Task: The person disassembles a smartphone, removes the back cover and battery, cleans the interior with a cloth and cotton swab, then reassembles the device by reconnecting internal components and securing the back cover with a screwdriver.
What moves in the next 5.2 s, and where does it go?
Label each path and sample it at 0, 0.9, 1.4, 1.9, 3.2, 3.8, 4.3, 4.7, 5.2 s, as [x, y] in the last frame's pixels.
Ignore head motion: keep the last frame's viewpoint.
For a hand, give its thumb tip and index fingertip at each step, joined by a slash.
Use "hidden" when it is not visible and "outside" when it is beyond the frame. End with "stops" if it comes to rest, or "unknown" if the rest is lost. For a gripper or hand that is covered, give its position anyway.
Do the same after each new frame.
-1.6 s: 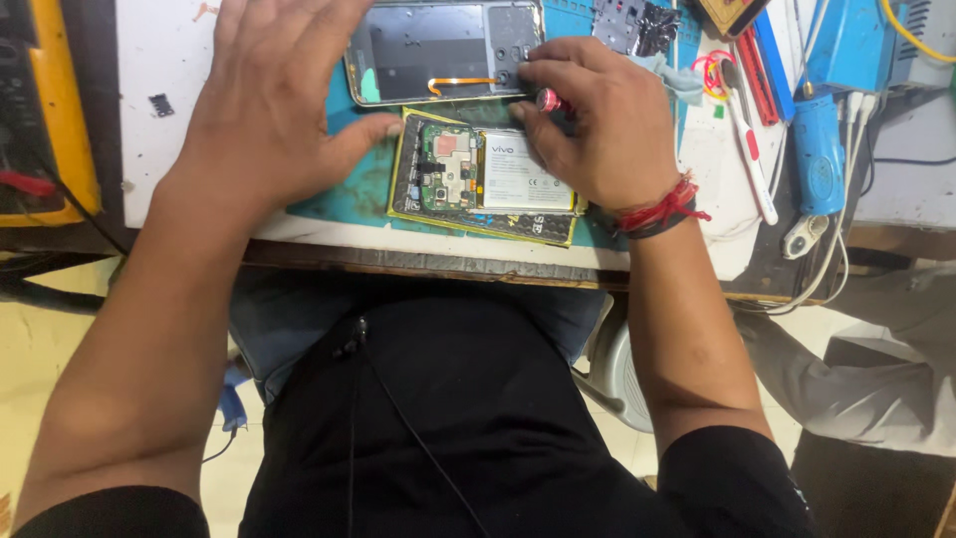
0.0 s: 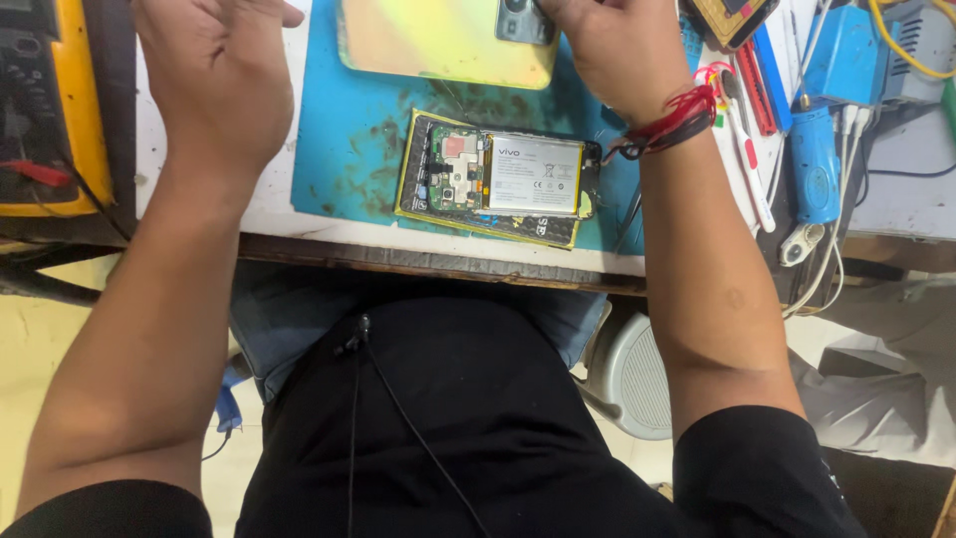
gold phone back cover: [445, 33] [407, 49] [268, 83] [278, 84] [479, 117] [483, 109] [479, 101] [472, 96] [481, 90]
opened phone body with battery: [511, 172] [511, 172] [490, 176] [512, 172] stops
red precision screwdriver: hidden [599, 68] [517, 148] [595, 213] [521, 183] [513, 197] [506, 203] [507, 222] [582, 173]
left hand: outside/[281, 31] [376, 76]/outside [198, 61]/[303, 26] [238, 51]/[321, 17] [457, 142]/[454, 112] [468, 129]/[469, 94] [461, 102]/[470, 26] [479, 215]/[469, 153] [496, 258]/[463, 168]
right hand: outside [535, 79]/[529, 38] [509, 207]/[514, 135] [543, 206]/[538, 216] [531, 161]/[504, 123] [508, 193]/[504, 157] [516, 184]/[485, 144] [510, 188]/[483, 158] [555, 152]/[556, 135]

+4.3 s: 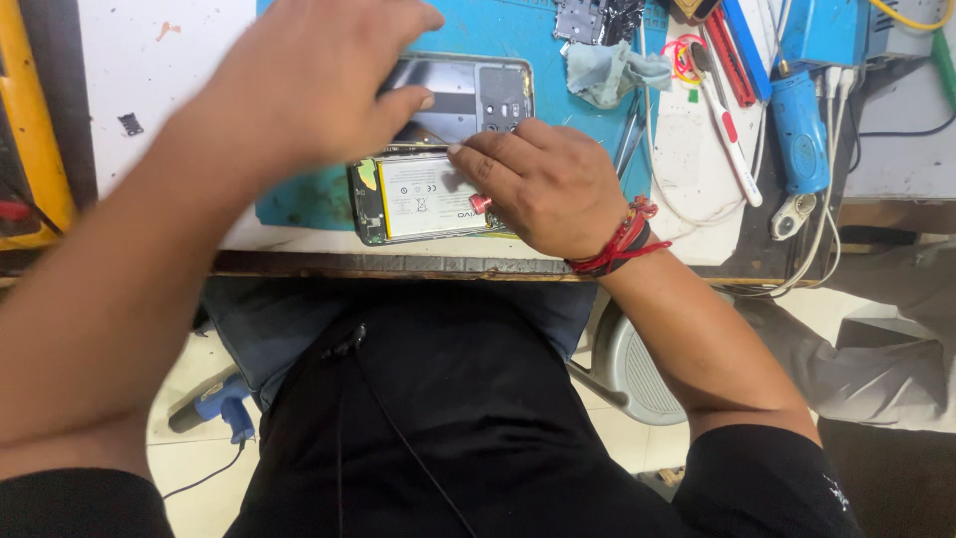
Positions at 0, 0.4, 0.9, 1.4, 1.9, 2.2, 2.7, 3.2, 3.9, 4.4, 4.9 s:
gold phone back cover: [442, 102] [432, 99] [440, 92] [440, 92] [440, 92] [440, 92] [440, 92] [440, 92] [440, 92] [453, 86] [468, 89]
red precision screwdriver: [480, 203] [481, 223] [552, 168] [545, 158] [555, 149] [561, 134] [574, 143] [558, 155] [556, 158] [588, 105] [564, 148]
left hand: [425, 105]/[427, 26] [453, 217]/[438, 155] [476, 259]/[435, 170] [503, 263]/[453, 168] [505, 252]/[474, 154] [493, 243]/[481, 158] [509, 249]/[480, 155] [509, 234]/[488, 144] [512, 237]/[482, 154] stops
right hand: [489, 184]/[452, 146] [482, 188]/[451, 160] [524, 148]/[521, 131] [490, 174]/[537, 125] [496, 166]/[538, 121] [493, 160]/[549, 106] [531, 143]/[558, 113] [509, 151]/[544, 131] [514, 147]/[544, 129] [551, 95]/[578, 88] [529, 128]/[551, 115]

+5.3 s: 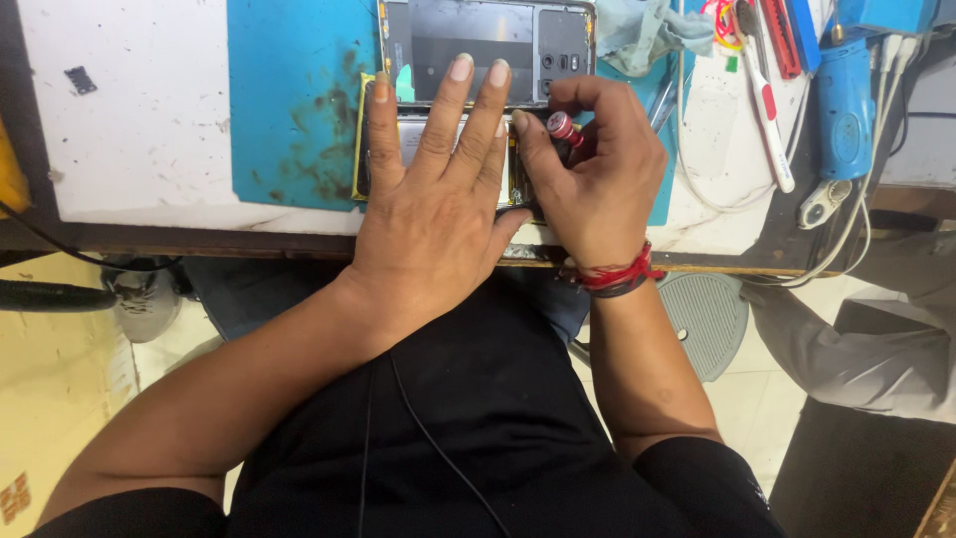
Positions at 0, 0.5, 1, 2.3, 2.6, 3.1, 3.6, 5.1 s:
red precision screwdriver: [566, 131] [593, 160] [591, 219] [571, 216] [570, 216] [566, 213] stops
left hand: [523, 219]/[495, 122] [528, 215]/[494, 127] [528, 212]/[481, 145] [524, 200]/[474, 142] [517, 204]/[478, 137] [525, 199]/[499, 126] [519, 195]/[483, 128] [502, 188]/[487, 131]
right hand: [523, 116]/[558, 92] [573, 113]/[592, 100] [564, 177]/[574, 172] [545, 176]/[560, 177] [541, 177]/[554, 176] stops

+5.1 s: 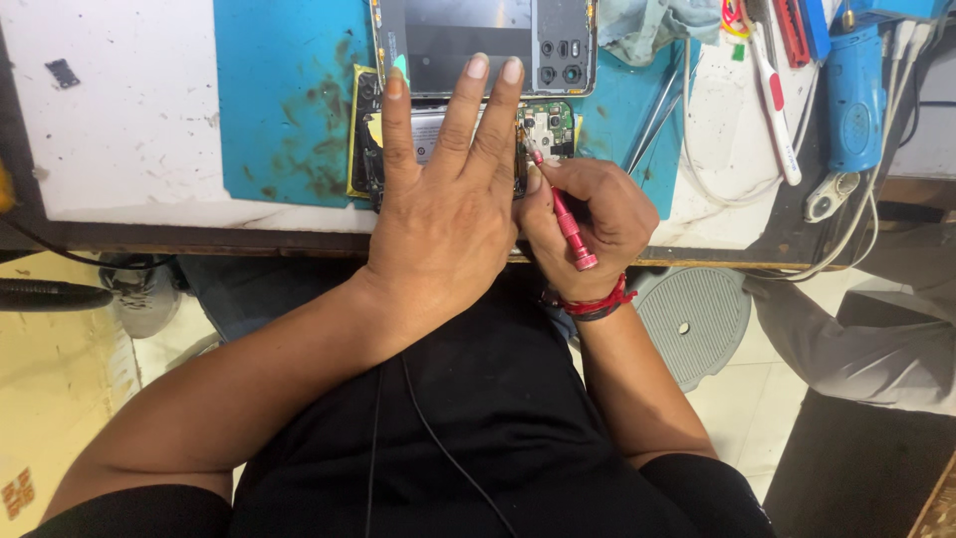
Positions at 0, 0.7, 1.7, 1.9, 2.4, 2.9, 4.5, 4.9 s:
red precision screwdriver: [562, 209] [564, 207] [563, 209] [563, 209] [563, 209] [564, 209] [564, 212] [596, 220]
left hand: [500, 182]/[484, 123] [519, 201]/[491, 123] [512, 196]/[484, 119] [512, 194]/[486, 117] [510, 192]/[490, 113] [501, 185]/[484, 120] [496, 207]/[458, 149] [502, 221]/[494, 122]
right hand: [535, 173]/[552, 175] [535, 173]/[552, 174] [536, 175]/[553, 171] [535, 175]/[553, 172] [535, 174]/[550, 171] [536, 173]/[553, 172] [535, 174]/[552, 173] [572, 180]/[592, 171]

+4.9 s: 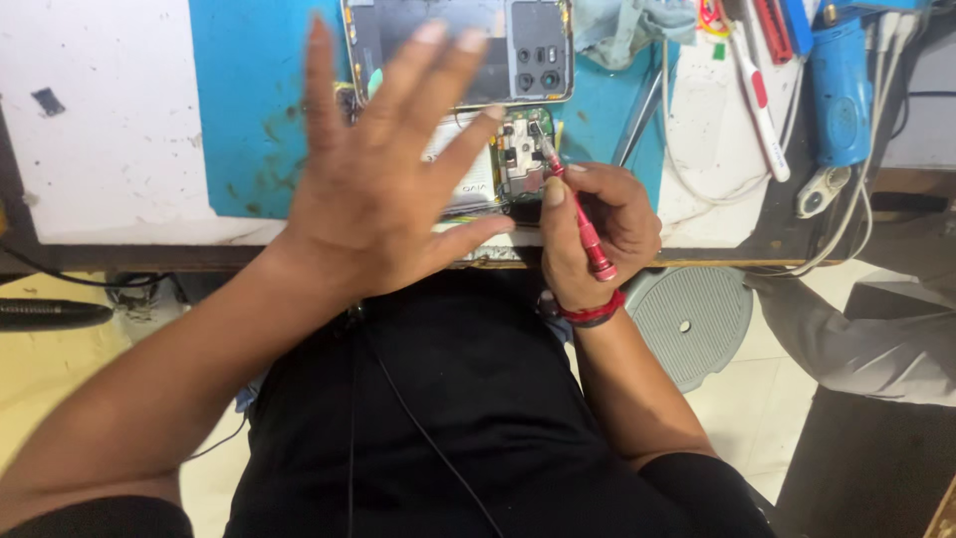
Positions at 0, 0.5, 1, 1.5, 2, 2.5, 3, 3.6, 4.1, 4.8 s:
opened phone body with battery: [463, 161] [463, 161] [463, 161] [463, 161] [463, 150] [463, 149] [450, 153] [426, 154] [410, 138] [423, 149]
red precision screwdriver: [580, 218] [606, 197] [639, 171] [682, 137] [640, 130] [593, 123] [573, 150] [578, 78] [576, 72] [573, 62]
black motherboard cover plate: hidden hidden hidden [530, 107] [540, 152] [525, 149] [520, 153] [503, 155] [477, 160] [491, 149]
left hand: [486, 223]/[474, 126] [370, 139]/[322, 71] [380, 144]/[338, 81] [501, 128]/[457, 81] [510, 207]/[510, 187] [511, 213]/[500, 163] [513, 218]/[507, 157] [476, 210]/[497, 186] [466, 214]/[483, 184] [456, 136]/[446, 114]
right hand: [555, 181]/[573, 171] outside outside [565, 127]/[585, 90] [567, 139]/[577, 101] [538, 130]/[575, 123] [543, 142]/[564, 141] [547, 81]/[553, 65] outside [589, 66]/outside

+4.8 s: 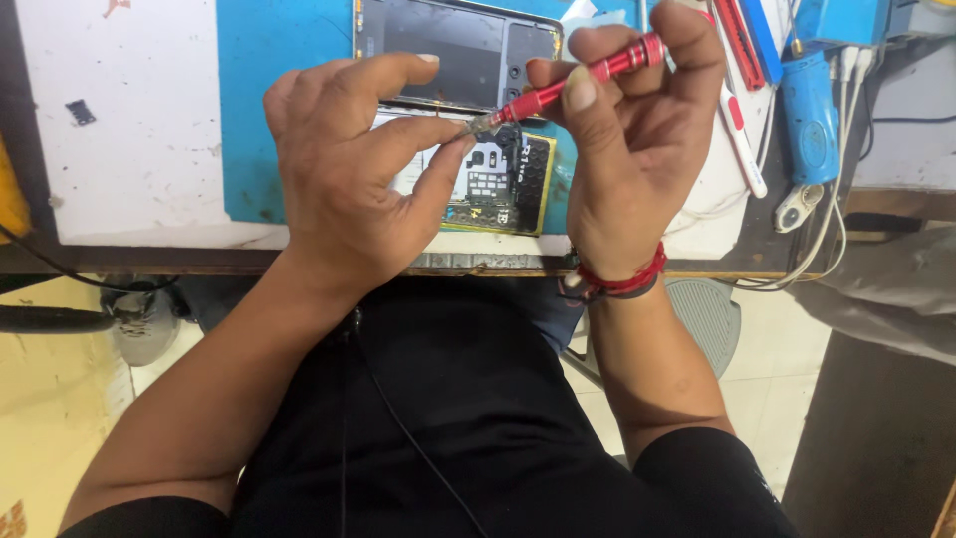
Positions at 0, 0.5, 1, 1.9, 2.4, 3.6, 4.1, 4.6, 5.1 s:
opened phone body with battery: [430, 161] [430, 161] [417, 150] [412, 155] [413, 157] [413, 156] [412, 148] [438, 166] [438, 166]
red precision screwdriver: [568, 85] [568, 134] [534, 97] [486, 113] [482, 111] [508, 80] [516, 76] [526, 71] [576, 121]
left hand: [463, 150]/[455, 130] [480, 158]/[469, 128] [516, 220]/[495, 151] [502, 223]/[482, 146] [508, 228]/[483, 150] [503, 241]/[483, 149] [487, 244]/[461, 177] [421, 151]/[404, 120] [465, 165]/[460, 158]
right hand: [582, 89]/[655, 25] [565, 147]/[641, 93] [540, 108]/[569, 69] [497, 97]/[530, 86] [476, 88]/[521, 80] [503, 80]/[541, 74] outside/[407, 15] [547, 48]/outside [576, 122]/[641, 57]

